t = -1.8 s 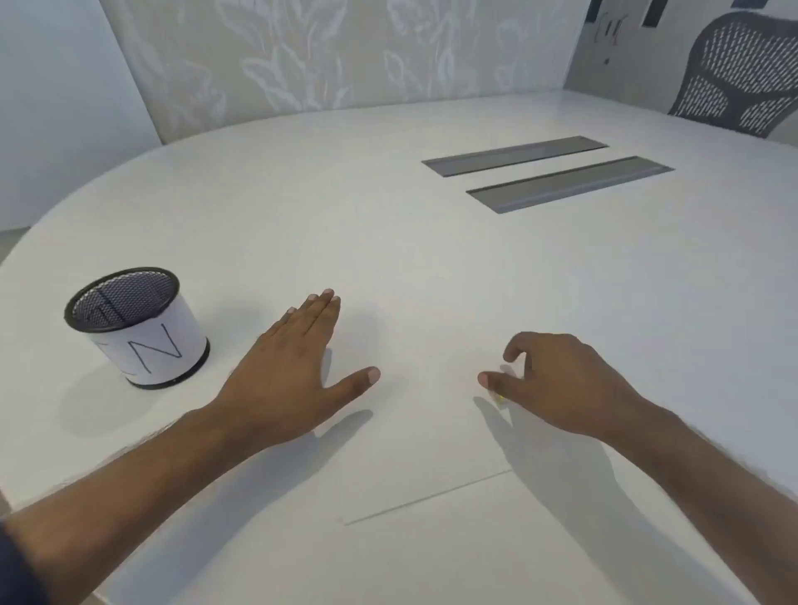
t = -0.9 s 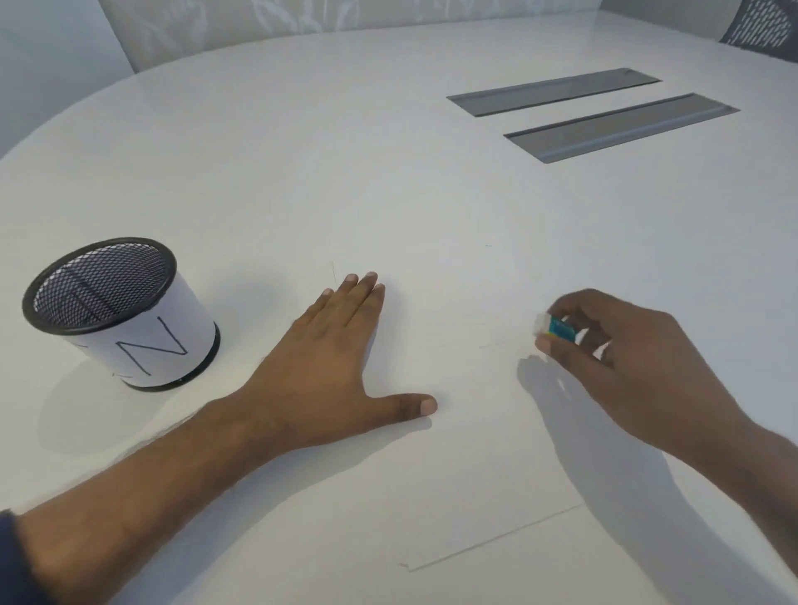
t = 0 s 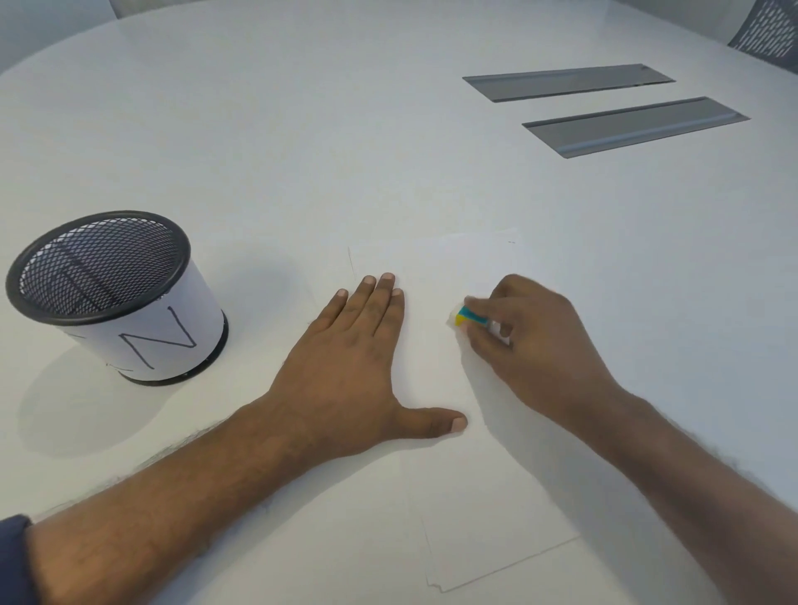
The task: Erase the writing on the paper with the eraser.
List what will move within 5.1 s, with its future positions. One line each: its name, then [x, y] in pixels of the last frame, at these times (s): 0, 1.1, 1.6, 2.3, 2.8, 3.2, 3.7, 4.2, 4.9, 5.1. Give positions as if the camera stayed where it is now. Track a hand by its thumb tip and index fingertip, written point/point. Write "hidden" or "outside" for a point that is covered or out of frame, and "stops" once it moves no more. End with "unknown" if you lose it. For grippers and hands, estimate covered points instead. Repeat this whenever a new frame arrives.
small white eraser with teal and yellow sleeve: [469, 318] [433, 336] [449, 333] [461, 327] [444, 357] [446, 358] [455, 361] [453, 363] [491, 325] [461, 363]
right hand: [470, 317]/[460, 305] [439, 330]/[426, 322] [451, 330]/[435, 317] [458, 330]/[445, 323] [447, 360]/[429, 350] [451, 358]/[431, 346] [461, 358]/[442, 349] [456, 364]/[437, 354] [481, 329]/[466, 320] [469, 353]/[451, 338]

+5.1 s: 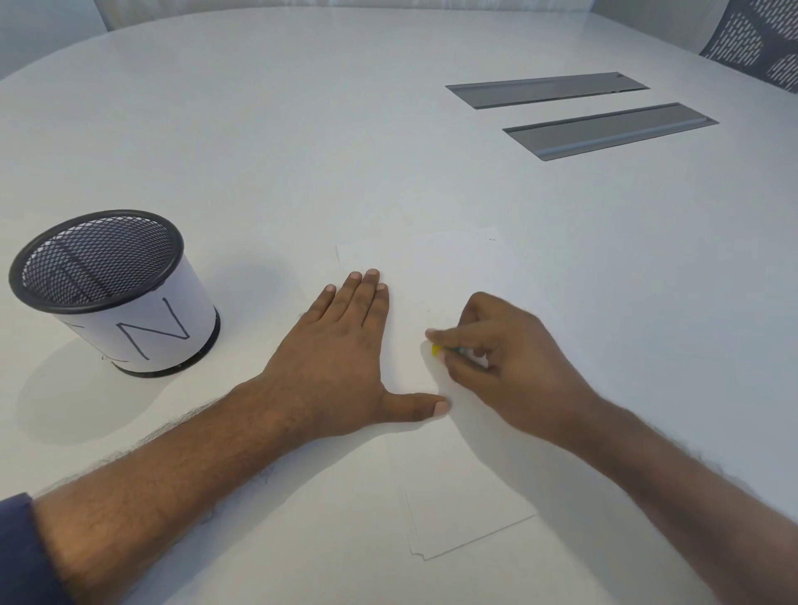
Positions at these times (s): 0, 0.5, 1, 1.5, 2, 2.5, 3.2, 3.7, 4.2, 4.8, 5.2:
small white eraser with teal and yellow sleeve: [443, 351] [467, 329] [479, 323] [489, 315] [496, 311] [498, 315] [480, 344] [494, 296] [483, 302] [510, 315] [496, 332]
left hand: [443, 401]/[381, 277] [443, 400]/[381, 277] [445, 402]/[381, 278] [445, 401]/[381, 276] [445, 402]/[382, 276] [445, 401]/[382, 276] [444, 401]/[382, 278] [444, 399]/[384, 277] [445, 402]/[384, 276] [459, 382]/[392, 249] [460, 429]/[414, 278]
right hand: [450, 341]/[433, 328] [466, 327]/[451, 315] [480, 316]/[468, 305] [491, 309]/[477, 301] [490, 308]/[477, 299] [497, 309]/[485, 303] [485, 331]/[470, 324] [491, 287]/[480, 283] [473, 301]/[460, 300] [508, 318]/[508, 301] [485, 342]/[482, 339]

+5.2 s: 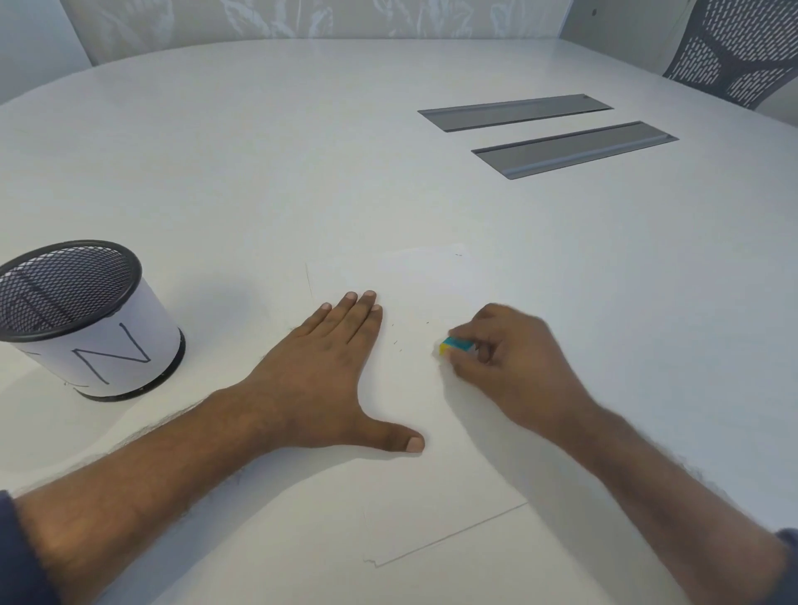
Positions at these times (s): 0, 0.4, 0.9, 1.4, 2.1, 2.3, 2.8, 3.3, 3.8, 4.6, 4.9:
small white eraser with teal and yellow sleeve: [455, 346] [459, 346] [440, 363] [443, 346] [445, 363] [461, 353] [474, 340] [474, 335] [456, 345] [473, 347] [467, 358]
right hand: [444, 356]/[442, 353] [447, 353]/[444, 354] [434, 364]/[425, 365] [448, 335]/[438, 334] [442, 359]/[436, 366] [459, 347]/[447, 344] [472, 334]/[460, 332] [472, 329]/[467, 336] [450, 345]/[444, 351] [470, 344]/[462, 350] [468, 350]/[453, 347]

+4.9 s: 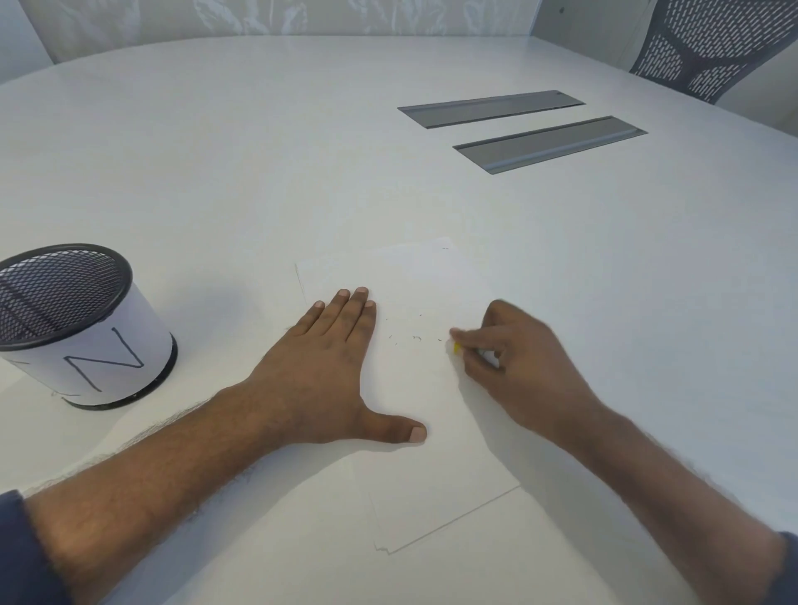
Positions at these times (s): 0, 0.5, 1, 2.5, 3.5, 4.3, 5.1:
small white eraser with teal and yellow sleeve: [461, 349] [483, 332] [486, 338] [472, 371] [504, 345] [496, 334] [420, 378]
right hand: [462, 341]/[447, 339] [480, 324]/[469, 318] [484, 329]/[473, 322] [472, 364]/[458, 366] [503, 345]/[500, 334] [499, 332]/[488, 327] [421, 389]/[401, 368]

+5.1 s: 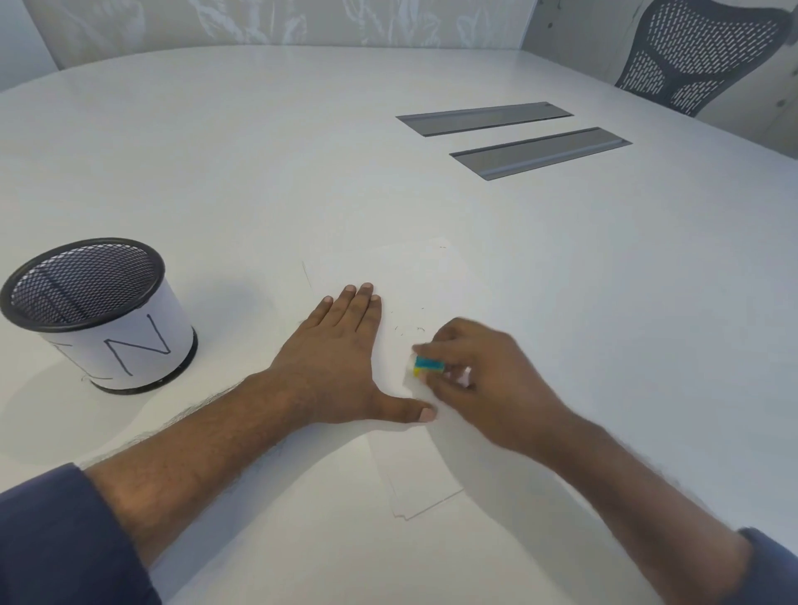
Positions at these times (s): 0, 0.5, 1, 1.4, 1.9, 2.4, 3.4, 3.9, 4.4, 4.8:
small white eraser with teal and yellow sleeve: [426, 365] [426, 358] [444, 353] [459, 347] [458, 356] [450, 380] [502, 356] [509, 354] [499, 343] [490, 346]
right hand: [427, 375]/[408, 357] [423, 346]/[411, 343] [433, 350]/[423, 348] [453, 340]/[440, 336] [452, 348]/[440, 348] [448, 375]/[432, 366] [496, 346]/[483, 338] [500, 343]/[488, 336] [486, 338]/[475, 328] [476, 341]/[463, 335]

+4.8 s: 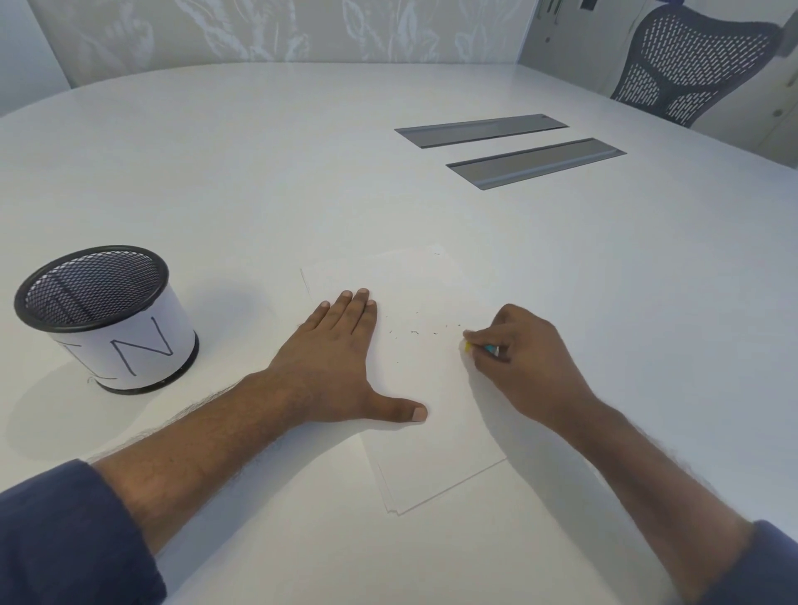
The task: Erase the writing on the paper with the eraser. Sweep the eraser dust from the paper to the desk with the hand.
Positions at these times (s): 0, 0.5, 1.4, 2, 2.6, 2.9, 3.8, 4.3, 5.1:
small white eraser with teal and yellow sleeve: [480, 348] [449, 363] [529, 348] stops
left hand: [421, 410]/[371, 295] [422, 410]/[370, 294] [404, 396]/[352, 281] [389, 405]/[335, 290] stops
right hand: [468, 344]/[455, 339] [442, 357]/[430, 353] [526, 349]/[516, 329] [428, 353]/[458, 299] [393, 337]/[420, 287] [349, 423]/[353, 340] [432, 395]/[477, 317] [445, 398]/[492, 317] [346, 437]/[375, 345]

